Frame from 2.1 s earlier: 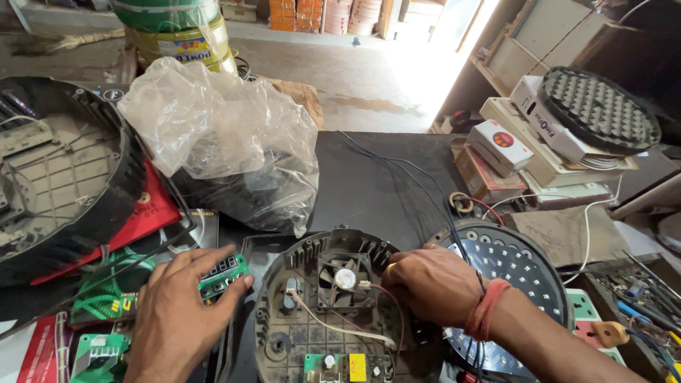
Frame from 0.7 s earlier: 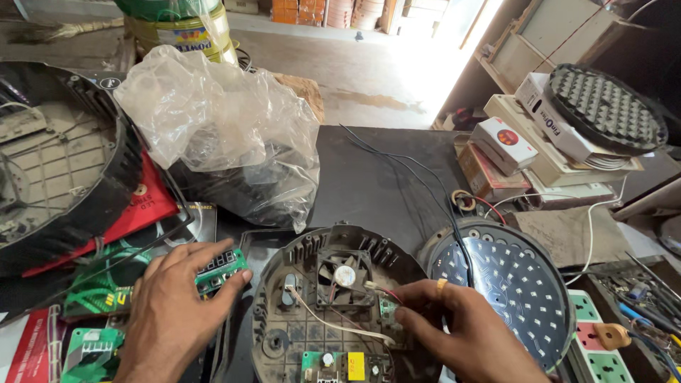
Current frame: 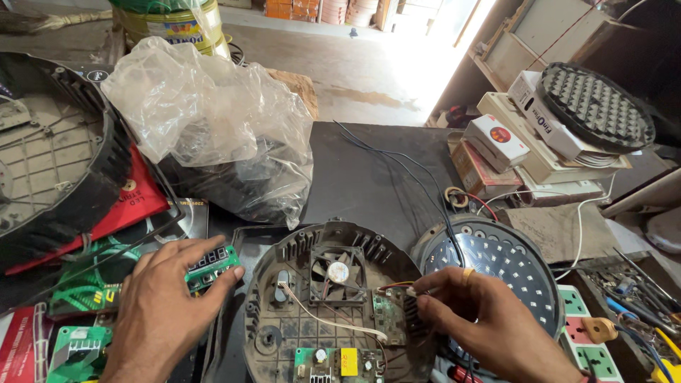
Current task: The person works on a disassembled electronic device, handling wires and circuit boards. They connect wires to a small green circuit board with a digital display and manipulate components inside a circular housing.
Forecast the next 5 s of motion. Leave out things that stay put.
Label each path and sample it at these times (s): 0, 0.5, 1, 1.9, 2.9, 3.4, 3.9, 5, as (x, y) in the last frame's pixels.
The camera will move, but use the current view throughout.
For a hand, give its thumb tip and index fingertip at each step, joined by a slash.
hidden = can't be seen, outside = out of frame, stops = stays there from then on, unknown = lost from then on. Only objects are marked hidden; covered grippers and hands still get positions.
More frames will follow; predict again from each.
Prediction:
right hand: (422, 306)/(418, 298) (415, 315)/(410, 301) (417, 313)/(414, 303) (421, 305)/(415, 303) (404, 299)/(403, 281) (400, 299)/(400, 284) (401, 303)/(401, 280) (392, 304)/(393, 287)

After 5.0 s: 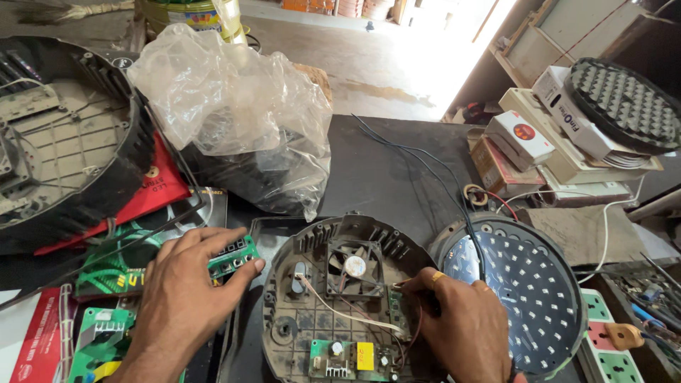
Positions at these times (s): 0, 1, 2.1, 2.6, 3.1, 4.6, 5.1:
red and yellow wire with connector: (415, 293) (426, 280) stops
right hand: (408, 300)/(410, 283) (426, 344)/(420, 329) (432, 342)/(411, 322) (426, 337)/(409, 324) (413, 340)/(413, 326) (412, 341)/(421, 332) (411, 345)/(422, 336)

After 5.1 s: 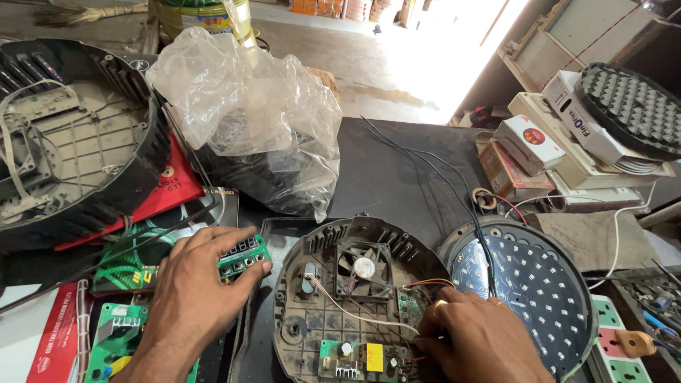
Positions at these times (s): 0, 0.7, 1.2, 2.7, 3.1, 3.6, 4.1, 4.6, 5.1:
right hand: (421, 348)/(432, 340) (422, 346)/(432, 336) (424, 350)/(430, 339) (427, 348)/(426, 337) (437, 347)/(434, 341) (430, 349)/(433, 342) stops

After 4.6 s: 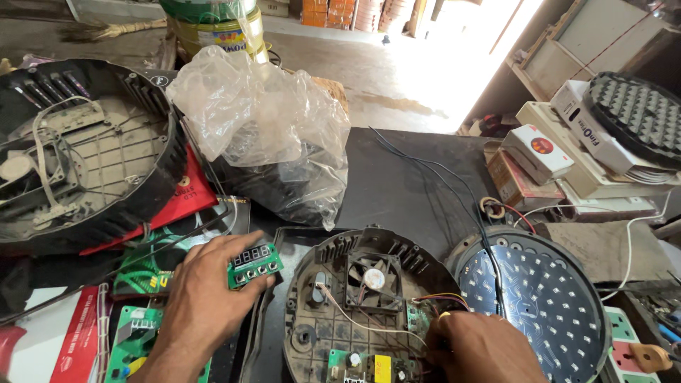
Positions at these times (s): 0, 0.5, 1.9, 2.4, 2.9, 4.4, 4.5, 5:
green digital display board with buttons: (254, 265) (257, 265) (256, 263) (255, 264) (254, 264) (334, 287) (348, 294) (354, 304)
white ribbon cable: (370, 329) (371, 326) (379, 318) (378, 320) (381, 320) (389, 336) stops
left hand: (274, 278)/(258, 228) (275, 280)/(260, 230) (275, 278)/(259, 227) (276, 279)/(258, 229) (272, 278)/(259, 228) (346, 315)/(331, 217) (349, 320)/(345, 226) (356, 332)/(359, 236)
right hand: (442, 357)/(439, 351) (439, 357)/(440, 350) (451, 367)/(450, 364) (455, 370)/(458, 365) (450, 372)/(452, 370) (432, 381)/(433, 370) (430, 377)/(431, 369) (467, 348)/(469, 335)

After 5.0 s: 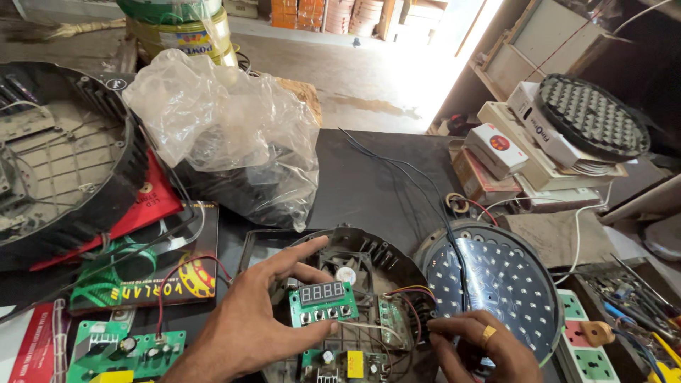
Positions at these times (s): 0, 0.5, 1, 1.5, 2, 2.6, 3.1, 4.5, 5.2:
green digital display board with buttons: (323, 302) (322, 305) (324, 302) (321, 309) (321, 312) (322, 318) (325, 318) (190, 268) (190, 268)
green power board with yellow transformer: (105, 362) (105, 362) (105, 362) (105, 362) (105, 362) (105, 362) (105, 362) (111, 370) (315, 380)
left hand: (326, 328)/(328, 236) (330, 332)/(329, 238) (324, 330)/(327, 236) (317, 338)/(322, 244) (326, 338)/(326, 245) (327, 343)/(330, 245) (320, 346)/(325, 254) (126, 336)/(97, 330) (324, 362)/(335, 334)
right hand: (436, 339)/(437, 326) (420, 357)/(413, 343) (408, 370)/(401, 354) (389, 376)/(389, 361) (392, 377)/(393, 368) (395, 371)/(391, 355) (395, 372)/(391, 356) unknown

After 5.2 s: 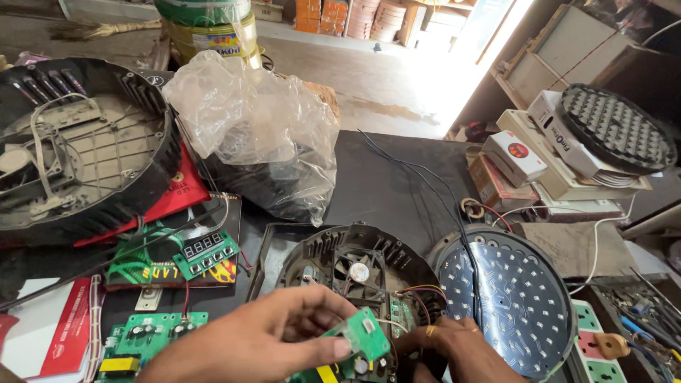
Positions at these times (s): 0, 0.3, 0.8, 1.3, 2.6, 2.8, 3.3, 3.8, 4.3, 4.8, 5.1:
green power board with yellow transformer: (332, 364) (338, 365) (337, 364) (332, 349) (317, 312) (316, 313) stops
left hand: (342, 347)/(353, 322) (348, 348)/(360, 329) (353, 348)/(360, 325) (354, 330)/(354, 308) (326, 287)/(325, 264) (327, 290)/(330, 265) (331, 288)/(331, 268) (331, 287)/(332, 267) (328, 290)/(334, 269) stops
right hand: (418, 370)/(401, 355) (399, 370)/(411, 362) (398, 379)/(412, 373) (399, 382)/(404, 377) (398, 380)/(403, 371) (407, 375)/(404, 364) (413, 378)/(404, 363) (411, 371)/(398, 354) (412, 366)/(402, 361) (417, 368)/(398, 346) (414, 350)/(411, 356)

